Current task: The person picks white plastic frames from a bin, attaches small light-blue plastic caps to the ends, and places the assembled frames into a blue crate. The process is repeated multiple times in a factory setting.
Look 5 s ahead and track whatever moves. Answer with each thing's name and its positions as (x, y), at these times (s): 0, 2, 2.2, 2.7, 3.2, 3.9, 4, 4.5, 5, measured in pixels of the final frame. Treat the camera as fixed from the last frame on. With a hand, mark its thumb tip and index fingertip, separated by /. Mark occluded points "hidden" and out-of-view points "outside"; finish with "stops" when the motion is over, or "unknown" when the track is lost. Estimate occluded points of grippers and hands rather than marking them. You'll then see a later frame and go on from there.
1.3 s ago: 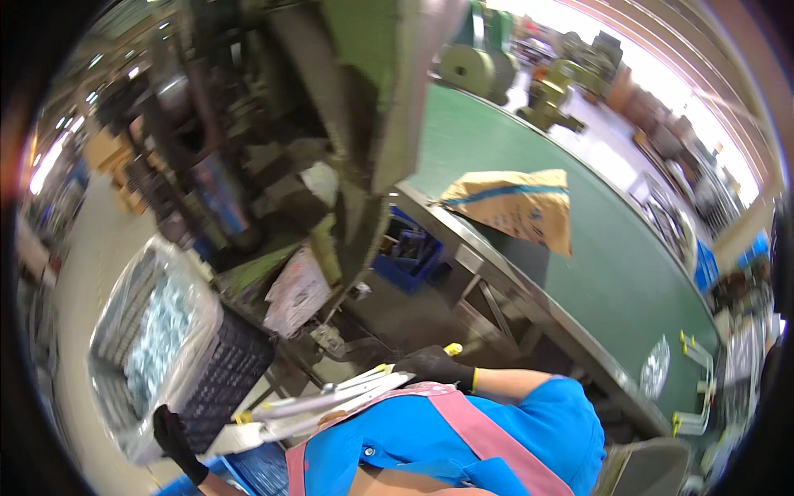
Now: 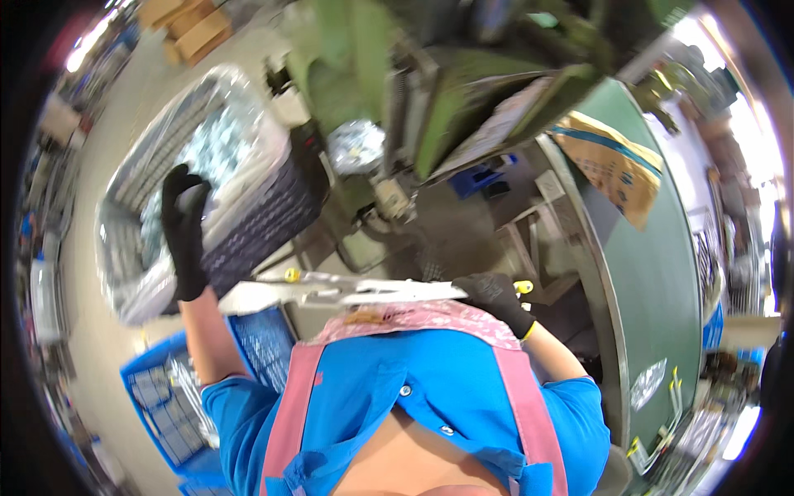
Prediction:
white tubular frame with yellow tips: (385, 291) (434, 262) (433, 262) (436, 252) (406, 226) (399, 220) stops
small light-blue plastic cap: hidden hidden hidden hidden (331, 270) (320, 248) (321, 247) (318, 240) (324, 239)
left hand: (207, 198)/(195, 178) (423, 204)/(402, 201) (418, 207)/(402, 194) (406, 214)/(388, 200) (343, 264)/(328, 249) (332, 244)/(315, 232) (333, 243)/(315, 231) (330, 234)/(310, 223) (336, 236)/(317, 221)
right hand: (456, 302)/(457, 286) (486, 250)/(482, 238) (487, 252)/(478, 234) (483, 237)/(474, 221) (460, 200)/(448, 182) (458, 168)/(438, 171) (466, 151)/(440, 169) (478, 142)/(448, 165) (463, 183)/(438, 172)

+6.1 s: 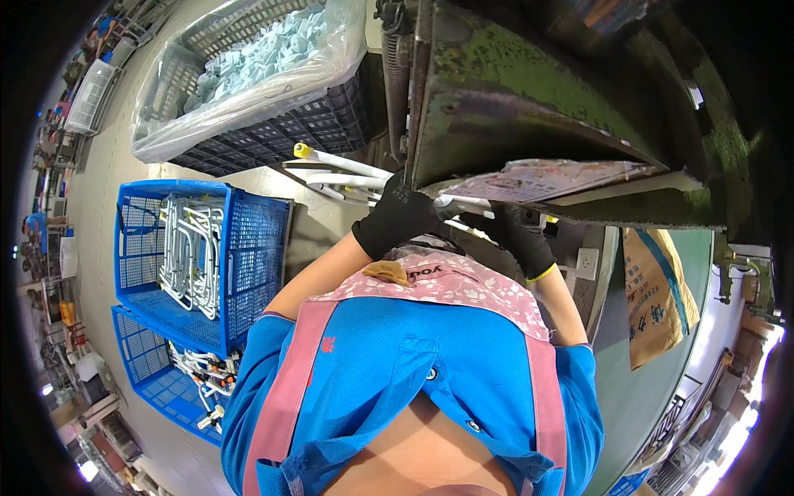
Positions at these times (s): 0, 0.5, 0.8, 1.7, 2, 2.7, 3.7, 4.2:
white tubular frame with yellow tips: (449, 202) (430, 198) (425, 197) (436, 193) (437, 192) (415, 245) (450, 386) (475, 473)
small light-blue plastic cap: (442, 201) (437, 199) (443, 196) (447, 194) (444, 194) (410, 277) (400, 390) (352, 477)
left hand: (448, 211)/(440, 183) (405, 201)/(403, 166) (358, 172)/(364, 163) (364, 165)/(364, 164) (366, 166)/(375, 155) (362, 299)/(376, 284) (396, 342)/(394, 342) (357, 433)/(360, 437)
right hand: (473, 218)/(472, 199) (483, 221)/(489, 201) (481, 212)/(494, 191) (485, 217)/(498, 206) (485, 212)/(491, 198) (470, 274)/(474, 271) (426, 493)/(441, 483) outside

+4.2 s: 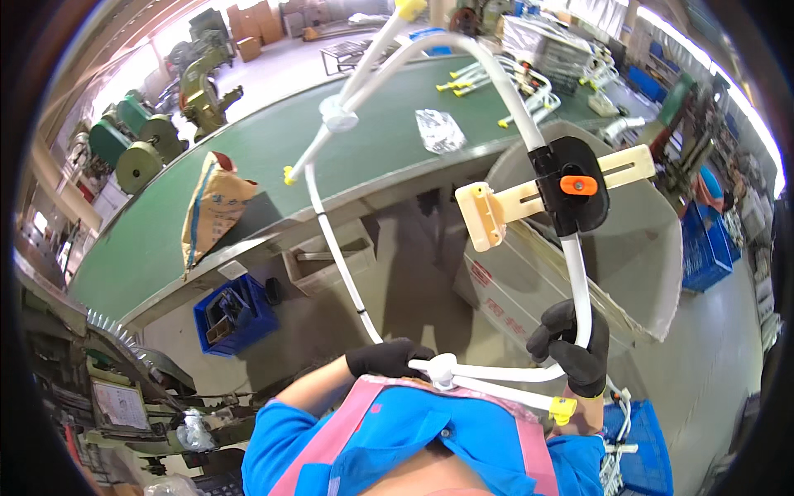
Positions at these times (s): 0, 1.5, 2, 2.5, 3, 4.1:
white tubular frame with yellow tips: (440, 217) (565, 265) (532, 276) (529, 280) (529, 280) hidden
small light-blue plastic cap: (443, 370) (563, 279) (524, 291) hidden hidden hidden
left hand: (424, 380)/(436, 371) (545, 271)/(553, 272) (511, 288)/(522, 286) (498, 300)/(504, 299) (593, 277)/(602, 275) (585, 468)/(591, 467)
right hand: (556, 347)/(551, 313) (642, 393)/(640, 397) (640, 364)/(639, 364) (626, 362)/(626, 362) (601, 426)/(603, 424) outside

